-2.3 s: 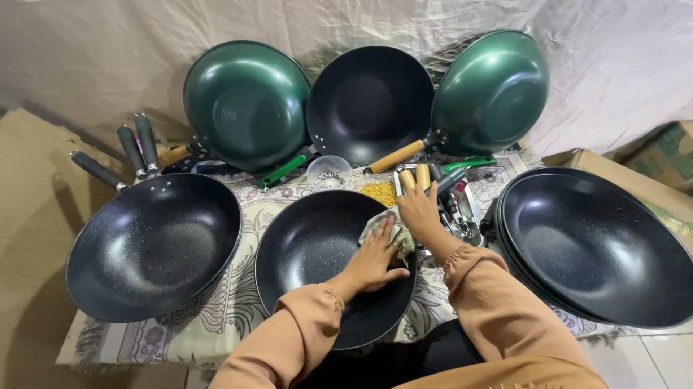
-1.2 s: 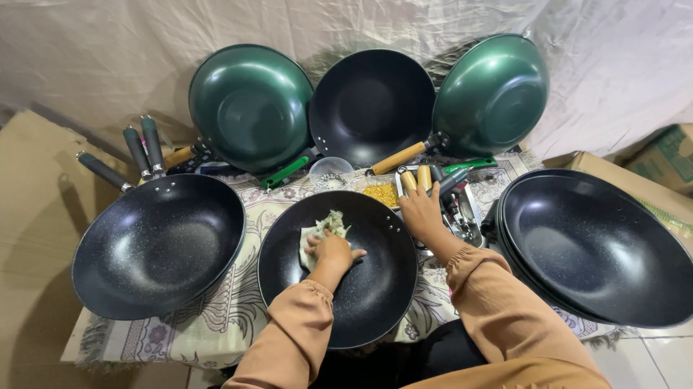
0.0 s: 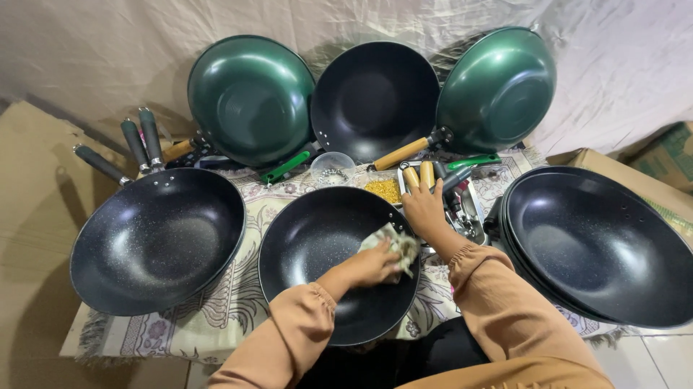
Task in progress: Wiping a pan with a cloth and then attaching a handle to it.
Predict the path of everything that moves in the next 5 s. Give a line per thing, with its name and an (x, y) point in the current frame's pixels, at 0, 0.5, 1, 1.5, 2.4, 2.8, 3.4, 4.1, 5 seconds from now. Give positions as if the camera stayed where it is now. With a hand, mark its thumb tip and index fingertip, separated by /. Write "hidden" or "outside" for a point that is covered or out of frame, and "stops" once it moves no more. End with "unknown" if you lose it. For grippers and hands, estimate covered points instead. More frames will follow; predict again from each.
pale green wiping cloth: (391, 249) (313, 250) (324, 301) (375, 261) (306, 255) (345, 249) (360, 254) (409, 185) (445, 172)
left hand: (397, 268)/(400, 258) (324, 281)/(328, 253) (345, 330)/(350, 305) (371, 281)/(390, 266) (308, 274)/(317, 254) (348, 277)/(353, 247) (359, 254)/(361, 247) (367, 251)/(369, 215) (366, 259)/(367, 225)
right hand: (411, 199)/(411, 201) (411, 201)/(411, 201) (408, 202)/(411, 202) (411, 201)/(411, 201) (411, 199)/(410, 199) (379, 220)/(365, 205) (373, 254)/(355, 227) (403, 201)/(414, 191) (446, 172)/(455, 160)

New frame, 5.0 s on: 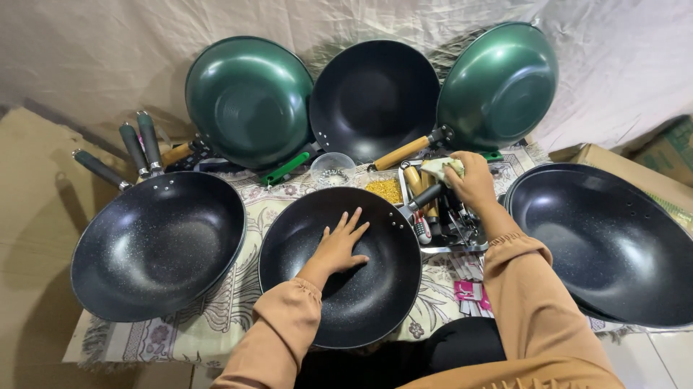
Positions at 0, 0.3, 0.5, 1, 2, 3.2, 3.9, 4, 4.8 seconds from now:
green wok with black interior and tagged dark handle: (340, 267) (340, 268) (341, 267) (340, 271) (355, 260) (341, 231) (342, 220) (340, 222) (345, 210)
pale green wiping cloth: (443, 170) (446, 166) (446, 166) (464, 159) (458, 68) (347, 142) (371, 135) (358, 146) (385, 131)
left hand: (365, 260)/(365, 225) (365, 260)/(365, 225) (364, 259)/(368, 226) (373, 258)/(373, 225) (381, 254)/(401, 213) (323, 175)/(321, 170) (326, 158)/(325, 157) (325, 159)/(324, 158) (314, 155)/(312, 156)
right hand: (444, 170)/(452, 158) (444, 163)/(455, 157) (439, 167)/(455, 163) (456, 159)/(474, 155) (467, 83)/(504, 53) (332, 171)/(345, 160) (375, 152)/(372, 135) (350, 168)/(351, 151) (379, 142)/(380, 134)

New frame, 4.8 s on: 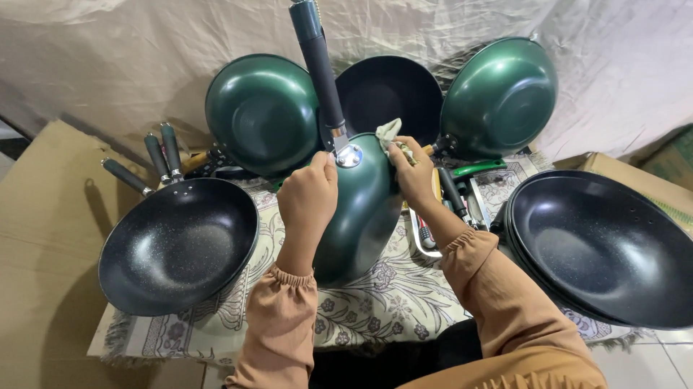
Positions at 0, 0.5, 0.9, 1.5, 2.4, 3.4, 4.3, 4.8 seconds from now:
pale green wiping cloth: (393, 138) (363, 146) (363, 155) (367, 146) (390, 140) (375, 150) (341, 197) (380, 141)
left hand: (327, 159)/(324, 160) (330, 160)/(328, 162) (333, 161)/(330, 165) (331, 161)/(327, 163) (321, 166)/(316, 167) (320, 167)/(311, 143) (330, 169)/(324, 138) (341, 172)/(334, 142)
right hand: (388, 148)/(389, 141) (355, 165)/(351, 154) (356, 172)/(355, 166) (360, 163)/(359, 151) (387, 141)/(382, 143) (379, 163)/(373, 153) (350, 221)/(338, 204) (386, 159)/(377, 145)

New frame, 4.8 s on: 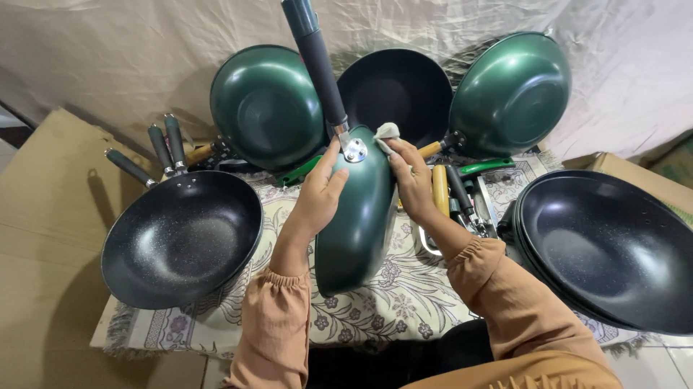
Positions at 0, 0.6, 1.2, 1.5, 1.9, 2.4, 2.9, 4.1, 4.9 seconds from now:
green wok with black interior and tagged dark handle: (354, 212) (360, 217) (354, 209) (348, 210) (348, 210) (346, 214) (356, 220) (348, 215) (347, 232)
pale green wiping cloth: (387, 136) (400, 139) (392, 166) (373, 157) (341, 198) (340, 207) (383, 133) (372, 177) (380, 145)
left hand: (346, 168)/(339, 137) (355, 183)/(356, 149) (332, 162)/(322, 132) (329, 162)/(318, 132) (330, 166)/(322, 136) (330, 175)/(323, 144) (344, 193)/(343, 158) (327, 176)/(311, 147) (322, 218)/(326, 176)
right hand: (393, 155)/(383, 141) (403, 145)/(395, 143) (386, 172)/(381, 167) (368, 184)/(366, 163) (338, 230)/(333, 216) (349, 235)/(337, 218) (394, 144)/(383, 138) (368, 207)/(367, 180) (393, 152)/(378, 148)

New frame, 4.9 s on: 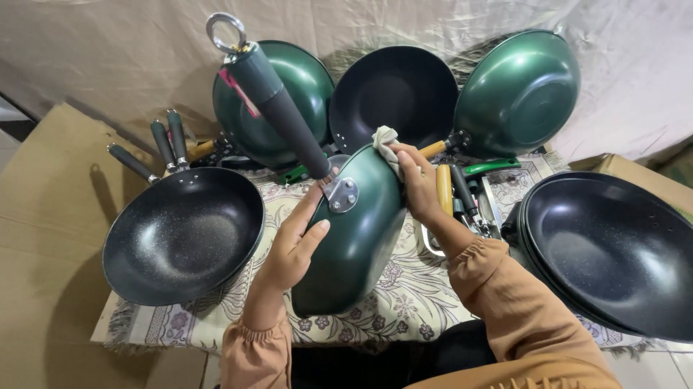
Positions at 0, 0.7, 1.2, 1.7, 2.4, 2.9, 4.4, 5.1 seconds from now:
green wok with black interior and tagged dark handle: (352, 232) (339, 237) (337, 219) (345, 220) (348, 221) (352, 223) (352, 210) (366, 206)
pale green wiping cloth: (387, 145) (380, 230) (412, 256) (383, 207) (383, 200) (399, 216) hidden hidden
left hand: (327, 218)/(332, 176) (318, 227)/(312, 199) (289, 178)/(275, 163) (315, 176)/(293, 149) (315, 186)/(306, 170) (319, 188)/(309, 173) (329, 181)/(313, 159) (289, 214)/(289, 210)
right hand: (400, 152)/(384, 148) (370, 226)/(374, 232) (391, 251)/(378, 254) (383, 181)/(373, 181) (367, 192)/(363, 190) (397, 246)/(392, 234) (411, 199)/(385, 168) (432, 206)/(429, 199)

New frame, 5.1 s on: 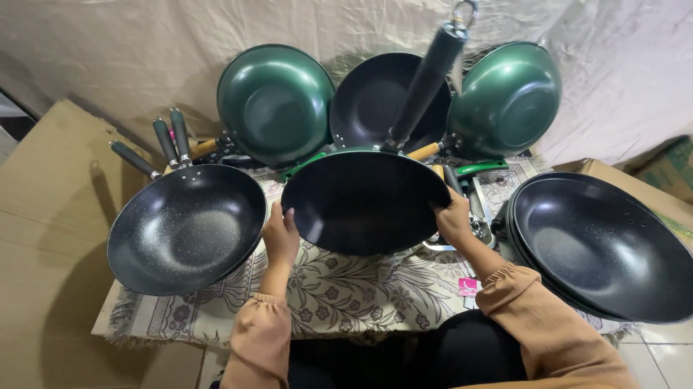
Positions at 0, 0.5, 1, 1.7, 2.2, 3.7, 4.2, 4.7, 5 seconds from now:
green wok with black interior and tagged dark handle: (365, 202) (342, 208) (235, 215) (187, 219) (182, 222) (192, 218) stops
left hand: (291, 208)/(290, 205) (258, 232)/(250, 223) (136, 259)/(118, 254) (97, 255)/(80, 252) (95, 252)/(77, 247) (177, 262)/(153, 247) (335, 202)/(332, 186) (522, 217)/(512, 217) (551, 220)/(529, 233)
right hand: (429, 203)/(427, 195) (407, 190)/(410, 184) (321, 223)/(322, 192) (257, 215)/(259, 180) (246, 223)/(254, 188) (269, 261)/(257, 223) (385, 223)/(379, 202) (555, 195)/(565, 186) (648, 222)/(674, 225)

